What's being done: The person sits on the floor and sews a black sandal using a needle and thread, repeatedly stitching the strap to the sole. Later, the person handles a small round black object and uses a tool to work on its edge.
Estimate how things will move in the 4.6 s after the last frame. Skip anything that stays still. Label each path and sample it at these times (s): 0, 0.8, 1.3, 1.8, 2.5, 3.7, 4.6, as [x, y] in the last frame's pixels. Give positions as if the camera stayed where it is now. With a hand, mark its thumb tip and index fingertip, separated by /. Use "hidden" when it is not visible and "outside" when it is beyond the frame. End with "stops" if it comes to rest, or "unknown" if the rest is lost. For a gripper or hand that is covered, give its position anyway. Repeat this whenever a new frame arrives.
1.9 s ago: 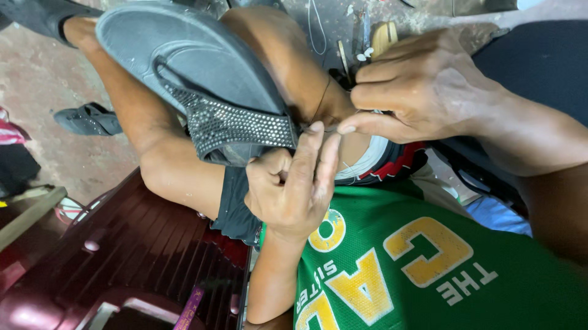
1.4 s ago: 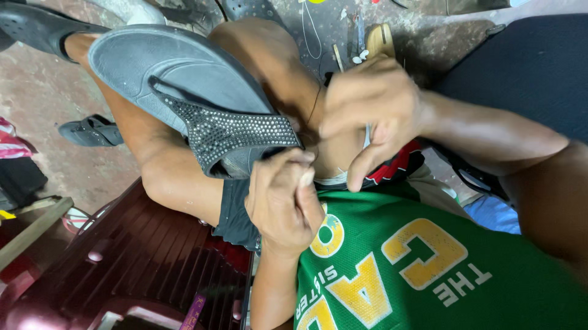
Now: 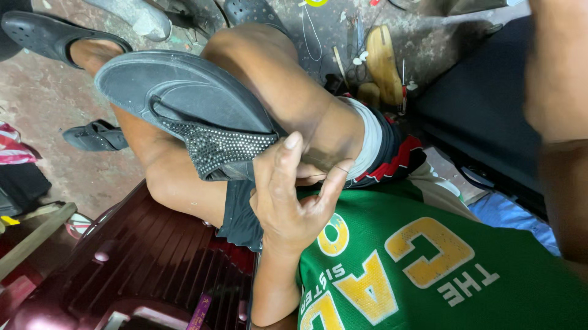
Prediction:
black studded sandal: [195, 117] [205, 122] [205, 124] [207, 121] [199, 125] [207, 124] [206, 113]
wooden-handled stitching awl: hidden [346, 146] [331, 137] [330, 136] [322, 136] [303, 125] hidden
black sewing thread: [317, 156] [303, 99] [304, 94] [245, 189] [289, 130] [316, 69] [314, 67]
left hand: [346, 160]/[291, 138] [291, 189]/[264, 163] [280, 171]/[258, 170] [199, 231]/[205, 262] [262, 155]/[253, 160] [274, 159]/[256, 165] [289, 159]/[265, 177]
right hand: [398, 48]/[386, 33] [331, 199]/[306, 128] [298, 170]/[284, 120] [297, 162]/[287, 115] [292, 164]/[278, 115] [298, 171]/[282, 112] [291, 115]/[304, 129]

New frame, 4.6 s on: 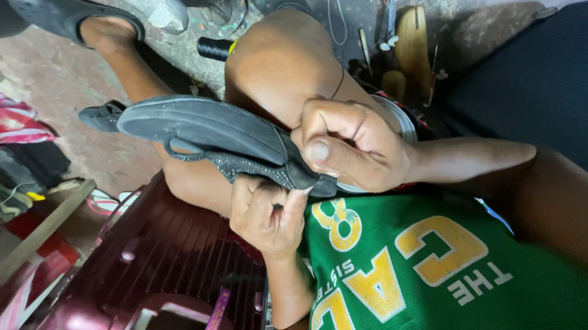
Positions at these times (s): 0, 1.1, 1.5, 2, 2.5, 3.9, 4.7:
black studded sandal: [225, 139] [243, 160] [241, 165] [238, 168] [233, 167] [208, 158] [205, 151]
wooden-handled stitching awl: hidden [393, 100] [389, 121] [306, 203] [302, 197] [312, 155] [342, 127]
black sewing thread: [338, 84] [324, 136] [324, 136] [324, 136] [324, 136] hidden hidden
left hand: [309, 177]/[285, 197] [277, 204]/[258, 180] [270, 218]/[246, 174] [275, 216]/[255, 175] [277, 212]/[254, 173] [293, 196]/[266, 202] [294, 207]/[264, 198]
right hand: [316, 151]/[328, 159] [406, 58]/[371, 80] [384, 103]/[375, 117] [332, 207]/[306, 197] [325, 202]/[301, 190] [342, 153]/[307, 154] [329, 153]/[311, 153]

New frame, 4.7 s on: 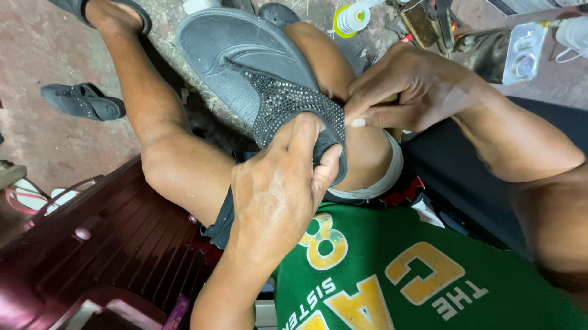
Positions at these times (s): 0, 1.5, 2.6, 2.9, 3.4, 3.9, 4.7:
black studded sandal: [262, 87] [268, 107] [284, 98] [285, 94] [273, 97] [271, 92] [279, 94]
wooden-handled stitching awl: [381, 99] [370, 104] [380, 114] [354, 128] [341, 134] [344, 127] hidden
black sewing thread: hidden hidden [299, 188] [316, 183] [318, 120] [322, 113] [350, 123]
left hand: [339, 149]/[315, 134] [294, 189]/[286, 186] [267, 184]/[277, 190] [301, 148]/[303, 149] [309, 153]/[306, 162] [311, 150]/[306, 160] [344, 145]/[309, 150]
right hand: [361, 123]/[347, 119] [346, 130]/[344, 123] [363, 125]/[353, 121] [373, 132]/[355, 122] [370, 142]/[353, 129] [375, 140]/[363, 123] [381, 126]/[427, 100]

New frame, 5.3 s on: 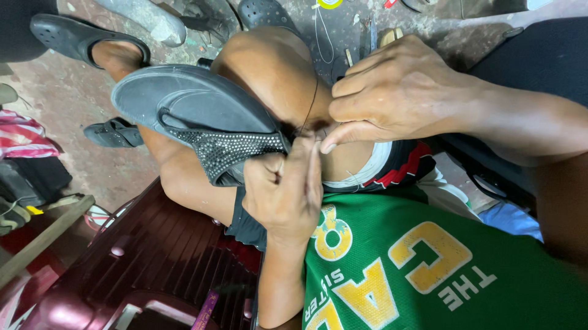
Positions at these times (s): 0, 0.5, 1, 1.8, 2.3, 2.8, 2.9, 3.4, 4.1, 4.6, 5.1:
black studded sandal: [207, 121] [211, 111] [207, 98] [201, 101] [203, 68] [199, 67] [197, 68] [194, 61] [190, 60] [200, 62] [191, 63]
wooden-handled stitching awl: hidden [319, 123] [317, 119] [355, 94] [342, 96] [325, 99] [322, 97] hidden hidden hidden hidden
black sewing thread: [311, 108] hidden hidden hidden hidden hidden hidden [335, 79] [294, 70] [296, 59] [292, 61]
left hand: [314, 144]/[303, 133] [291, 171]/[290, 163] [294, 167]/[284, 155] [304, 124]/[300, 87] [320, 114]/[312, 55] [316, 114]/[293, 38] [318, 116]/[287, 39] [322, 114]/[283, 42] [317, 125]/[270, 53] [319, 126]/[273, 51] [313, 127]/[267, 49]
right hand: [331, 152]/[357, 112] [305, 176]/[296, 111] [297, 158]/[307, 115] [324, 117]/[326, 120] [318, 125]/[321, 106] [319, 103]/[327, 97] [324, 84]/[335, 81] outside outside [355, 50]/[342, 32] [338, 85]/[326, 64]

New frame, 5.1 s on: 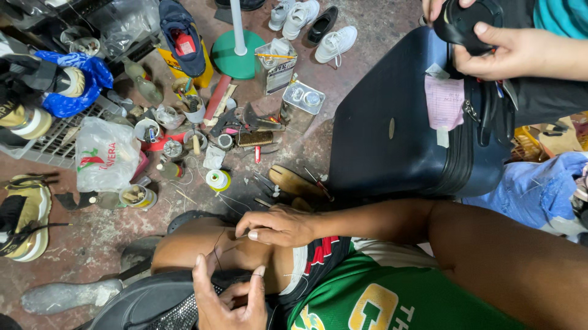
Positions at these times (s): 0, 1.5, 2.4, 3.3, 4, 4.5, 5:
black studded sandal: [158, 304] [159, 300] [168, 306] [176, 311] [172, 312] [169, 310] [169, 308]
left hand: [260, 271]/[197, 258] [255, 272]/[193, 256] [262, 268]/[200, 256] [260, 271]/[198, 268] [258, 273]/[196, 271] stops
right hand: [252, 237]/[238, 232] [246, 243]/[234, 244] [257, 233]/[248, 242] [249, 238]/[245, 245] [247, 245]/[242, 243] [244, 246]/[239, 242] [243, 248]/[237, 243]

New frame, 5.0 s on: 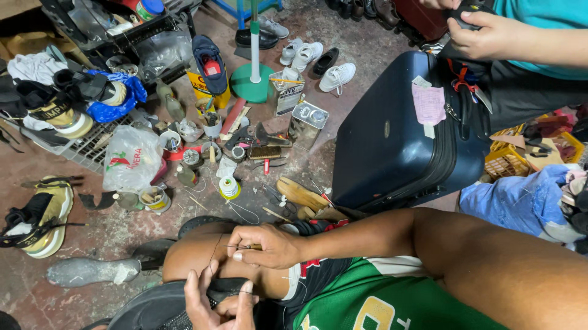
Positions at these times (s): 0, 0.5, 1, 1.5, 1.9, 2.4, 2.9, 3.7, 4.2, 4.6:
black studded sandal: [164, 309] [156, 305] [168, 307] [171, 327] [166, 329] outside [231, 320] [247, 304] [217, 327] [217, 327]
wooden-handled stitching awl: [248, 247] [249, 247] [318, 114] hidden hidden hidden [135, 323] outside outside hidden
black sewing thread: [216, 248] [216, 250] [224, 244] [226, 262] [220, 263] [229, 256] hidden hidden hidden hidden
round black plastic cover: [467, 16] [467, 16] [467, 16] [467, 16] [432, 109] [257, 307] outside outside outside outside
round black pad with yellow rim: hidden hidden hidden hidden [419, 77] [309, 146] outside outside outside outside
left hand: [245, 287]/[190, 277] [244, 291]/[190, 283] [252, 282]/[200, 268] [243, 284]/[211, 273] [231, 294]/[212, 286] outside/[195, 321] [203, 311]/[205, 306] [248, 283]/[256, 285] outside outside
right hand: [238, 258]/[233, 252] [240, 259]/[235, 253] [319, 144]/[316, 145] outside [421, 72]/[409, 73] [306, 143]/[297, 127] outside outside outside outside

